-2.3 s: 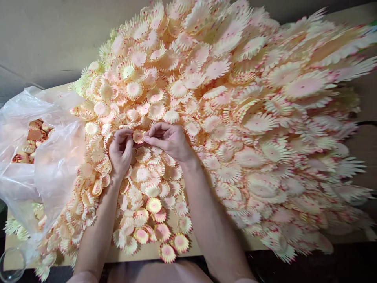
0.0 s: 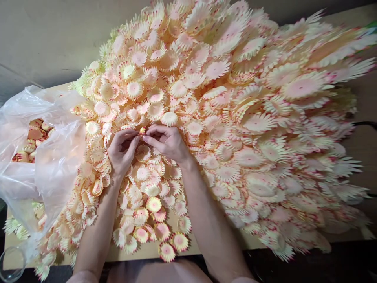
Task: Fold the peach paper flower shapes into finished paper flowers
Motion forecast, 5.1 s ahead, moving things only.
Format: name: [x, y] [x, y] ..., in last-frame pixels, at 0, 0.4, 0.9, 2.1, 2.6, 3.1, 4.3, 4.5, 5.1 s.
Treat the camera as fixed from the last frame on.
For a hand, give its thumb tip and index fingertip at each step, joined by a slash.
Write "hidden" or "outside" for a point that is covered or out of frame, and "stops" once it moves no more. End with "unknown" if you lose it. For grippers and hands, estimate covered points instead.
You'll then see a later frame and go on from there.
small stack of peach paper flower shapes: [142, 133] [140, 134] [141, 133] [145, 137] [145, 137] [151, 128] [142, 135] [141, 136] [143, 145]
left hand: [140, 139]/[134, 133] [131, 137]/[131, 138] [137, 138]/[137, 133] [135, 139]/[130, 135] [145, 140]/[138, 142] [143, 139]/[140, 134] [141, 144]/[134, 137] [144, 145]/[139, 132] [143, 145]/[145, 141]
right hand: [143, 139]/[144, 141] [145, 140]/[145, 142] [144, 140]/[145, 141] [144, 139]/[154, 146] [143, 140]/[148, 141] [145, 130]/[153, 137] [141, 143]/[146, 139] [141, 145]/[143, 147] [146, 140]/[144, 148]

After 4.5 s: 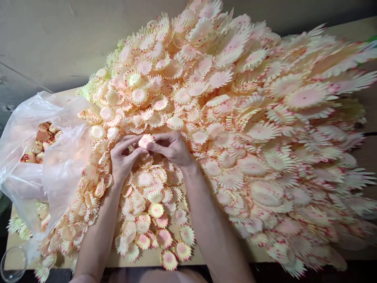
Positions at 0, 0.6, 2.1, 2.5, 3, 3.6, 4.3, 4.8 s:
small stack of peach paper flower shapes: [145, 141] [147, 150] [144, 143] [144, 142] [143, 140] [144, 138] [148, 139] [149, 143]
left hand: [148, 150]/[143, 137] [147, 149]/[149, 146] [140, 145]/[140, 148] [144, 146]/[142, 148] [140, 142]/[139, 145] [144, 143]/[142, 145] [144, 144]/[141, 141] [151, 149]/[145, 144]
right hand: [145, 149]/[147, 152] [150, 145]/[148, 153] [147, 148]/[151, 142] [150, 146]/[152, 141] [148, 145]/[153, 138] [147, 145]/[148, 146] [150, 141]/[153, 138] [151, 143]/[153, 138]

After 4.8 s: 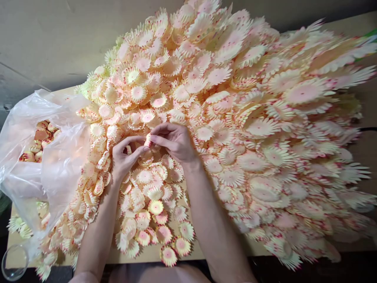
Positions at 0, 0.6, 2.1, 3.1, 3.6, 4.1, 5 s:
small stack of peach paper flower shapes: [148, 141] [147, 139] [136, 141] [142, 141] stops
left hand: [150, 146]/[145, 141] [143, 145]/[139, 137] [145, 146]/[138, 133] [142, 145]/[140, 144] [144, 145]/[142, 144] stops

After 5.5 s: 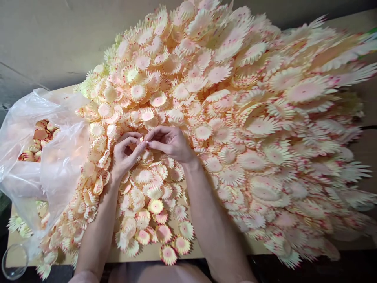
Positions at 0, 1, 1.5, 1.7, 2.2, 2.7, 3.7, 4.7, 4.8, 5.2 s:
small stack of peach paper flower shapes: [143, 140] [143, 137] [141, 137] [129, 146] [143, 139] [141, 139] [139, 140] [143, 140] stops
left hand: [144, 144]/[143, 148] [142, 142]/[145, 144] [145, 142]/[146, 144] [143, 142]/[143, 146] [145, 142]/[143, 146] [143, 141]/[138, 140] [145, 147]/[131, 142] [145, 142]/[140, 146] [141, 140]/[140, 144] [143, 143]/[137, 149]
right hand: [146, 144]/[148, 141] [145, 141]/[147, 137] [145, 139]/[148, 137] [149, 135]/[153, 133] [145, 143]/[149, 138] [146, 139]/[151, 135] [143, 147]/[146, 139] [145, 143]/[146, 138] [146, 139]/[149, 135] [146, 138]/[149, 136]

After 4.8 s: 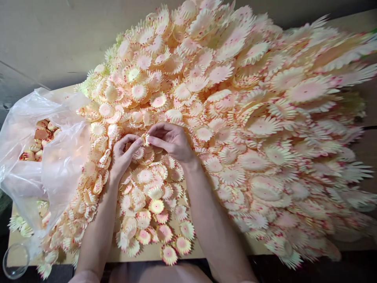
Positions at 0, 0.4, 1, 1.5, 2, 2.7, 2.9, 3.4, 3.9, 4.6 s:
small stack of peach paper flower shapes: [145, 141] [144, 139] [145, 141] [145, 138] [143, 141] [128, 146] [129, 147] [130, 145] [129, 146] [144, 141]
left hand: [143, 140]/[141, 144] [144, 143]/[138, 149] [146, 142]/[141, 140] [146, 142]/[136, 140] [146, 143]/[135, 138] [143, 145]/[137, 144] [147, 144]/[140, 147] [145, 140]/[141, 145] [148, 142]/[140, 142] [141, 140]/[138, 138]
right hand: [147, 139]/[150, 135] [147, 138]/[150, 135] [147, 143]/[148, 140] [150, 137]/[153, 135] [143, 149]/[144, 139] [159, 124]/[164, 124] [148, 138]/[153, 131] [151, 133]/[154, 130] [146, 139]/[148, 135] [145, 141]/[145, 134]

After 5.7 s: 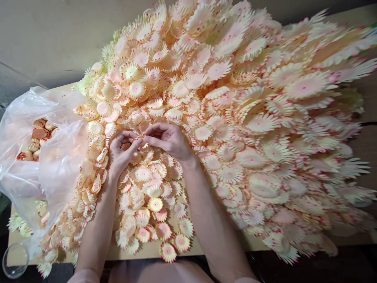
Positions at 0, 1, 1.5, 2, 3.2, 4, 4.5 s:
small stack of peach paper flower shapes: [140, 138] [141, 139] [138, 140] [140, 137] [127, 147] [140, 139] [129, 144]
left hand: [144, 139]/[137, 139] [144, 141]/[144, 137] [137, 135]/[136, 133] [138, 136]/[136, 138] [141, 141]/[140, 146] [144, 141]/[137, 139] [138, 143]/[130, 134]
right hand: [144, 141]/[145, 137] [145, 137]/[144, 136] [143, 144]/[145, 138] [145, 136]/[151, 134] [153, 120]/[160, 125] [143, 138]/[144, 138] [148, 129]/[150, 129]

